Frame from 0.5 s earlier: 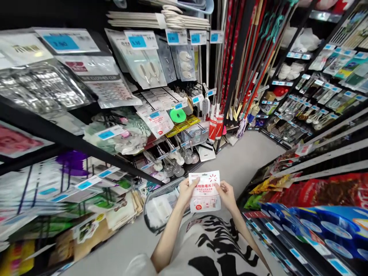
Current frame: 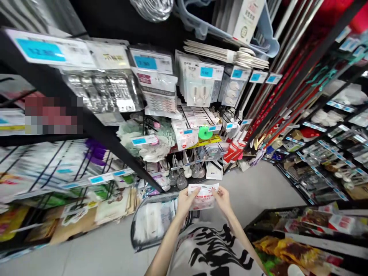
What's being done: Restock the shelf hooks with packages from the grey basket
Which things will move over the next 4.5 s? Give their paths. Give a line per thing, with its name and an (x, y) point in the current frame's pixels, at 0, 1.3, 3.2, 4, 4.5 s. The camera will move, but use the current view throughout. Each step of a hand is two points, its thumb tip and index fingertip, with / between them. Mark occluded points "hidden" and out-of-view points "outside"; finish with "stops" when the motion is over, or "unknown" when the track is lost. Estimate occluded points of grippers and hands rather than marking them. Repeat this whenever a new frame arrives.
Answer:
small white packet with red print: (203, 196) (187, 131) (186, 134) stops
left hand: (200, 189)/(200, 190) (185, 128)/(181, 128) (144, 270)/outside (167, 244)/(170, 239) (173, 252)/(176, 248)
right hand: (212, 190)/(210, 190) (194, 127)/(193, 130) (173, 231)/(173, 230) (168, 227)/(163, 225) (160, 225)/(154, 228)

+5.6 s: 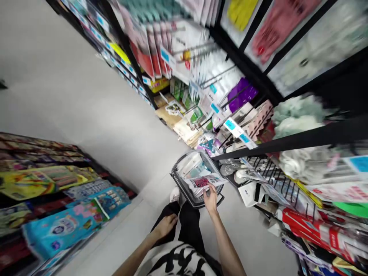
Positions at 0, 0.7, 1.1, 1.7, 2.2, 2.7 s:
package of pink sleeve covers: (200, 182) (154, 250) (183, 257) (197, 255) (200, 249) (198, 246)
right hand: (207, 190)/(206, 183) outside outside/(200, 250) outside/(214, 259) outside/(217, 252) outside/(215, 255)

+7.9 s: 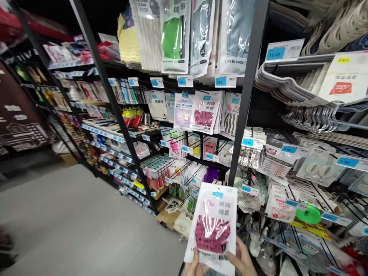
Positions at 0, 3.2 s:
package of pink sleeve covers: (213, 227) (189, 113)
left hand: (198, 246)/(195, 234) (186, 92)/(184, 90)

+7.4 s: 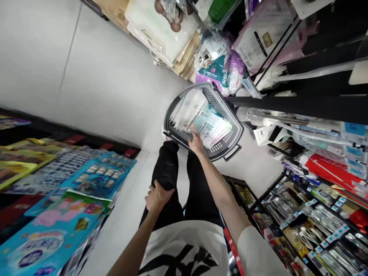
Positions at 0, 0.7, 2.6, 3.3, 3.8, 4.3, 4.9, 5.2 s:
left hand: (173, 187)/(157, 181) (168, 180)/(152, 174) unknown

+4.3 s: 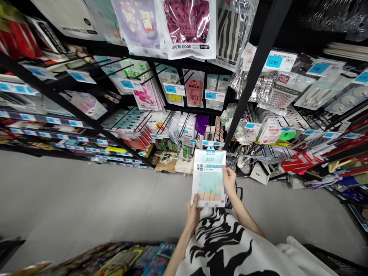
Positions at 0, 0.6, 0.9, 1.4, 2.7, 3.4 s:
white and teal disposable gloves package: (209, 179) (210, 179) (209, 180) (212, 179) (191, 179) (216, 172)
left hand: (197, 194)/(201, 192) (198, 195)/(203, 193) (197, 196)/(201, 194) (202, 196)/(196, 188) (189, 197)/(187, 188) (203, 182)/(203, 178)
right hand: (224, 167)/(225, 176) (225, 168)/(226, 177) (224, 168)/(225, 177) (226, 168)/(227, 177) (205, 172)/(205, 174) (234, 164)/(228, 166)

